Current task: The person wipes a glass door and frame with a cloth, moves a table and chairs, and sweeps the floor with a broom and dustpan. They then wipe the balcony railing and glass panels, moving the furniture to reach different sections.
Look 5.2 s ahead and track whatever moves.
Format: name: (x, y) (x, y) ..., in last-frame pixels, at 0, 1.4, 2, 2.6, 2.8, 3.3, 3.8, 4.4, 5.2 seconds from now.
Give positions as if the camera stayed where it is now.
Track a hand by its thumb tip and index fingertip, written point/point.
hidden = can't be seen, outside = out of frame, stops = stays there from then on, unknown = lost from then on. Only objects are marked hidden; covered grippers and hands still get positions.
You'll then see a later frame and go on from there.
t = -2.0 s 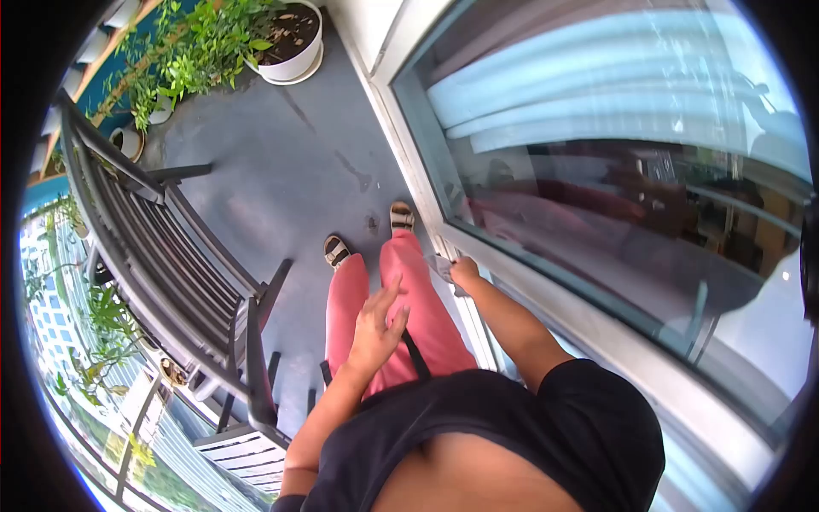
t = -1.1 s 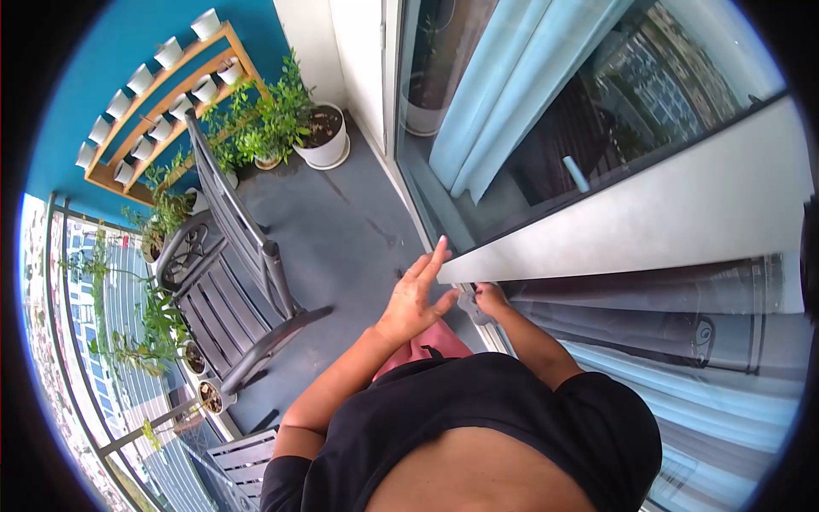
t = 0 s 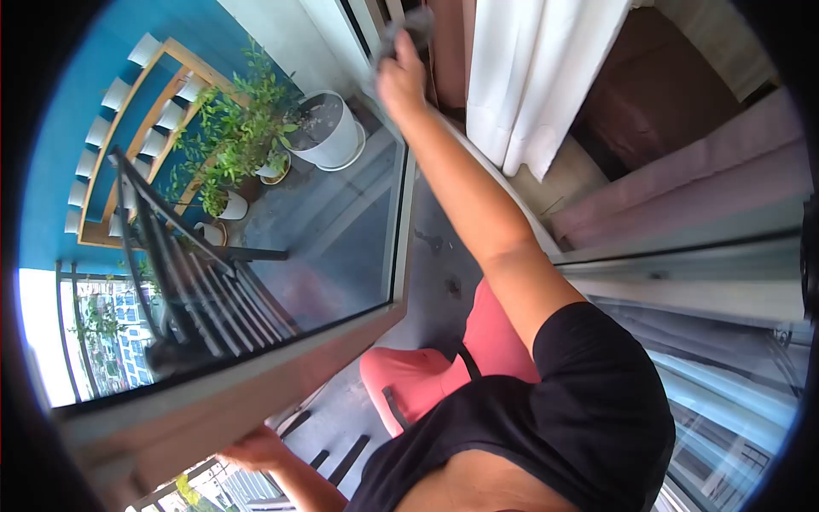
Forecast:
grey cleaning cloth: (407, 32) (404, 213) (408, 182) (393, 295) (361, 311) (344, 317) (425, 406) outside (220, 492)
framed glass door: (256, 224) (395, 224) (366, 269) (341, 293) (329, 317) (297, 331) (156, 276) hidden hidden
left hand: (228, 440)/(199, 421) (258, 375)/(238, 382) (248, 397)/(233, 398) (256, 380)/(236, 383) (242, 411)/(228, 389) (248, 410)/(237, 383) (305, 418)/(252, 404) (179, 498)/(186, 457) outside
right hand: (393, 58)/(397, 31) (394, 223)/(392, 215) (408, 196)/(406, 194) (395, 305)/(387, 302) (369, 315)/(362, 313) (350, 327)/(342, 330) (390, 405)/(395, 397) (162, 506)/(167, 504) (160, 453)/(187, 467)

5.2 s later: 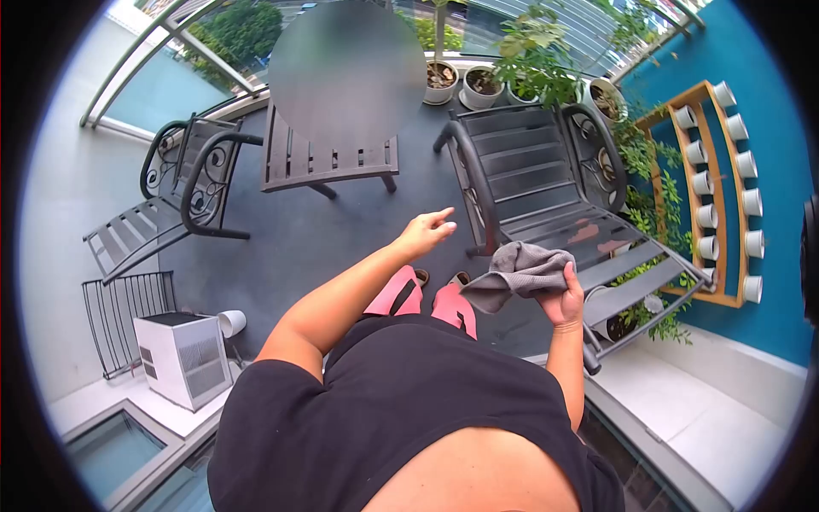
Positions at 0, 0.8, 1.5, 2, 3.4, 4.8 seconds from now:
grey cleaning cloth: (518, 274) (452, 183) (414, 137) (203, 125) (238, 164) (403, 162)
dark slatted table: (333, 141) (328, 122) (348, 145) (328, 134) (328, 134) (346, 150)
left hand: (456, 228)/(454, 209) (269, 180)/(288, 188) (250, 215)/(261, 244) (133, 258)/(139, 281) (157, 293)/(160, 300) (230, 217)/(229, 241)
right hand: (575, 262)/(548, 252) (385, 110)/(403, 130) (406, 127)/(414, 129) (209, 141)/(206, 134) (232, 183)/(232, 180) (393, 162)/(407, 163)

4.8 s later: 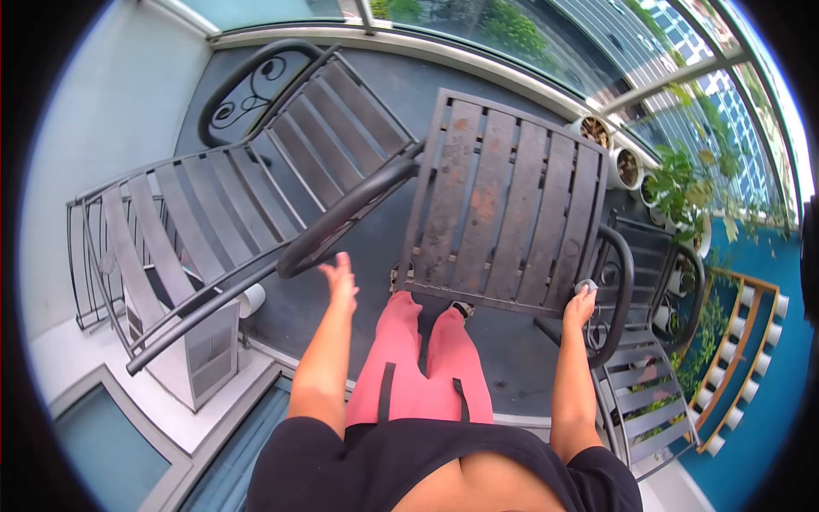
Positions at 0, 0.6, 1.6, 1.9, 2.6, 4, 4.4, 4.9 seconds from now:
grey cleaning cloth: (586, 287) (424, 209) (412, 170) (448, 142) (139, 241) (167, 352) stops
dark slatted table: (504, 202) (487, 189) stops
dark metal slatted armchair: (262, 173) (228, 191) (251, 172) (292, 167) (301, 119) stops
broom with blue head and grey handle: hidden hidden hidden (118, 326) (118, 326) (114, 308) (112, 293) (124, 238)
pink long-handled dustpan: hidden hidden hidden (120, 330) (120, 330) (120, 330) (128, 308) (117, 296)
left hand: (342, 252)/(319, 270) (185, 302)/(197, 305) (183, 234)/(185, 255) (219, 259)/(212, 276) (89, 339)/(91, 317) (115, 335)/(109, 326) (128, 332)/(127, 324) (118, 311)/(118, 303)
right hand: (579, 283)/(585, 285) (370, 169)/(372, 183) (348, 138)/(361, 149) (384, 114)/(398, 128) (71, 338)/(73, 325) (102, 321)/(105, 325) (99, 309)/(102, 310) (100, 234)/(105, 234)

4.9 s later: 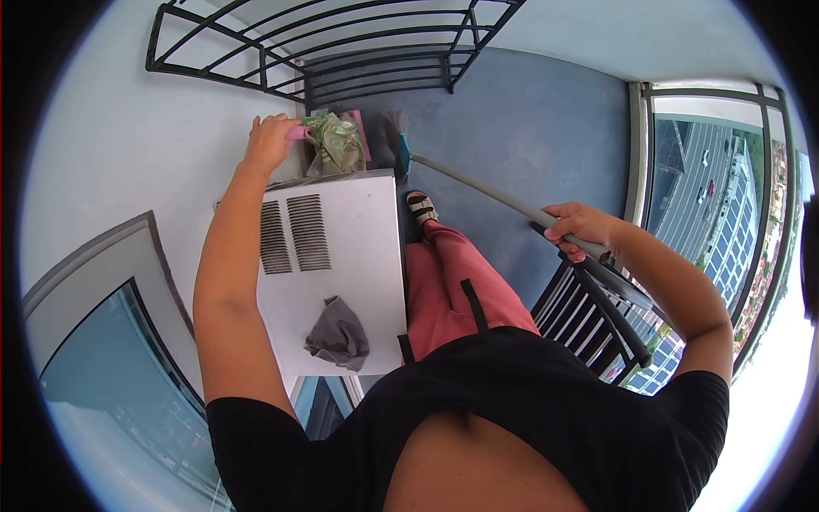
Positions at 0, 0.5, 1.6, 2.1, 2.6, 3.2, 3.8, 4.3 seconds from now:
broom with blue head and grey handle: (499, 198) (562, 195) (562, 191) (568, 174) (601, 186) (584, 172) (605, 197) (613, 192)
pink long-handled dustpan: (322, 133) (378, 139) (448, 106) (479, 111) (486, 101) (495, 104) (475, 116) (441, 127)
green and white plastic bag: (335, 145) (409, 143) (461, 123) (498, 124) (502, 120) (521, 113) (518, 122) (509, 112)
left hand: (283, 139)/(297, 121) (325, 132)/(342, 111) (449, 86)/(463, 69) (498, 75)/(500, 62) (525, 56)/(516, 45) (546, 58)/(535, 46) (488, 90)/(493, 74) (453, 133)/(454, 107)
right hand: (551, 236)/(542, 232) (619, 249)/(607, 240) (642, 279)/(633, 242) (644, 258)/(631, 221) (682, 277)/(672, 238) (643, 242)/(634, 212) (674, 269)/(663, 238) (654, 258)/(652, 235)

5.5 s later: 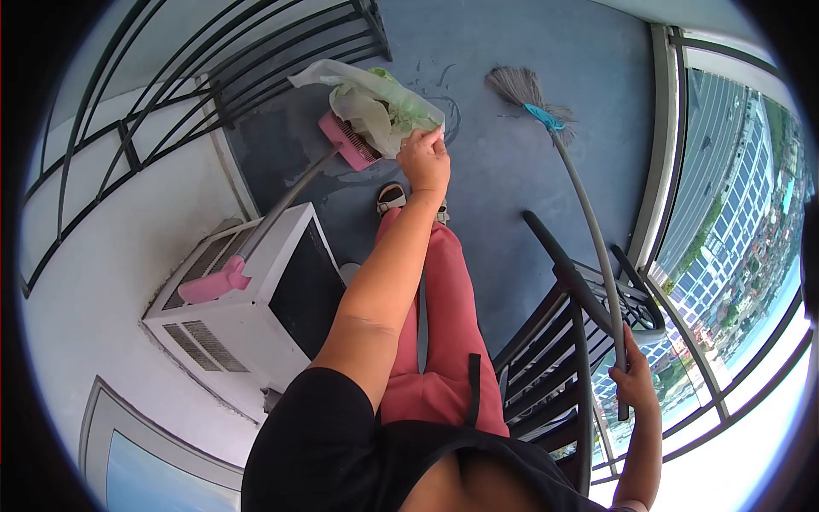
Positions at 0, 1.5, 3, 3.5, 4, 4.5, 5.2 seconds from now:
broom with blue head and grey handle: (582, 205) (600, 239) (613, 247) (612, 258) (505, 376) (483, 379) (371, 370)
pink long-handled dustpan: (314, 173) (314, 173) (314, 173) (314, 173) (314, 173) (314, 173) (294, 185)
green and white plastic bag: (374, 105) (331, 165) (345, 131) (363, 128) (320, 160) (307, 176) (307, 176)
left hand: (436, 138)/(435, 129) (298, 171)/(302, 151) (359, 183)/(359, 169) (365, 189)/(365, 173) (327, 218)/(313, 205) (267, 300)/(235, 261) (236, 277)/(225, 245)
right hand: (615, 372)/(626, 321) (612, 365)/(627, 317) (620, 365)/(634, 316) (632, 388)/(644, 332) outside/(594, 486) (598, 506)/(591, 460) (463, 453)/(444, 398)

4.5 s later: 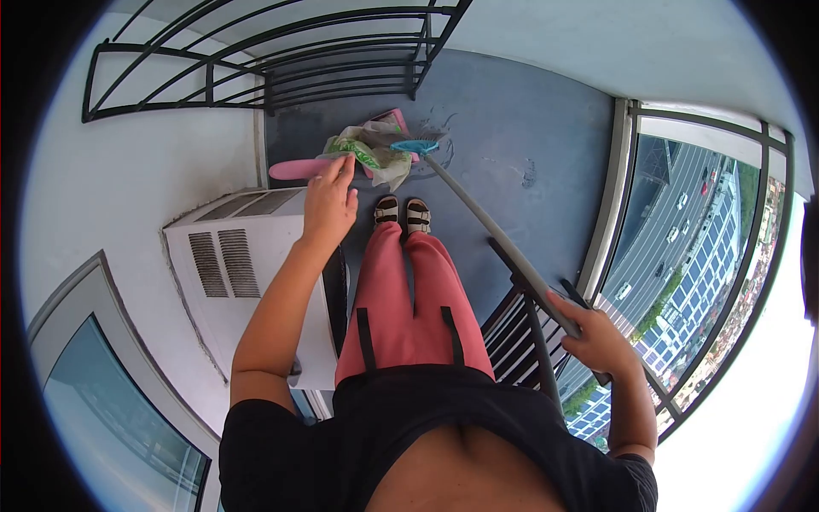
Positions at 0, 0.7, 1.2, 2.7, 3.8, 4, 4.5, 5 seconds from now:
grey cleaning cloth: (270, 351) (270, 351) (270, 351) (270, 351) (591, 345) (598, 486) (469, 488) (409, 469)
dark metal slatted armchair: (527, 333) (527, 333) (527, 333) (527, 333) (527, 333) (527, 333) (527, 333) (498, 364)
broom with blue head and grey handle: (486, 224) (416, 237) (494, 238) (165, 201) hidden hidden hidden hidden
pink long-handled dustpan: (335, 166) (342, 160) (292, 153) (155, 203) hidden hidden hidden hidden
green and white plastic bag: (369, 154) (369, 154) (322, 157) (184, 199) hidden hidden hidden hidden
left hand: (353, 192)/(355, 155) (323, 181)/(329, 156) (246, 164)/(251, 145) (271, 367)/(235, 339) (575, 373)/(568, 350) (577, 505)/(581, 500) (480, 507)/(486, 504) (426, 479)/(447, 465)
right hand: (573, 342)/(554, 292) (466, 313)/(455, 266) (549, 372)/(551, 321) (240, 230)/(248, 231) (537, 502)/(538, 491) outside/(522, 509) (471, 493)/(477, 491) (413, 475)/(416, 472)

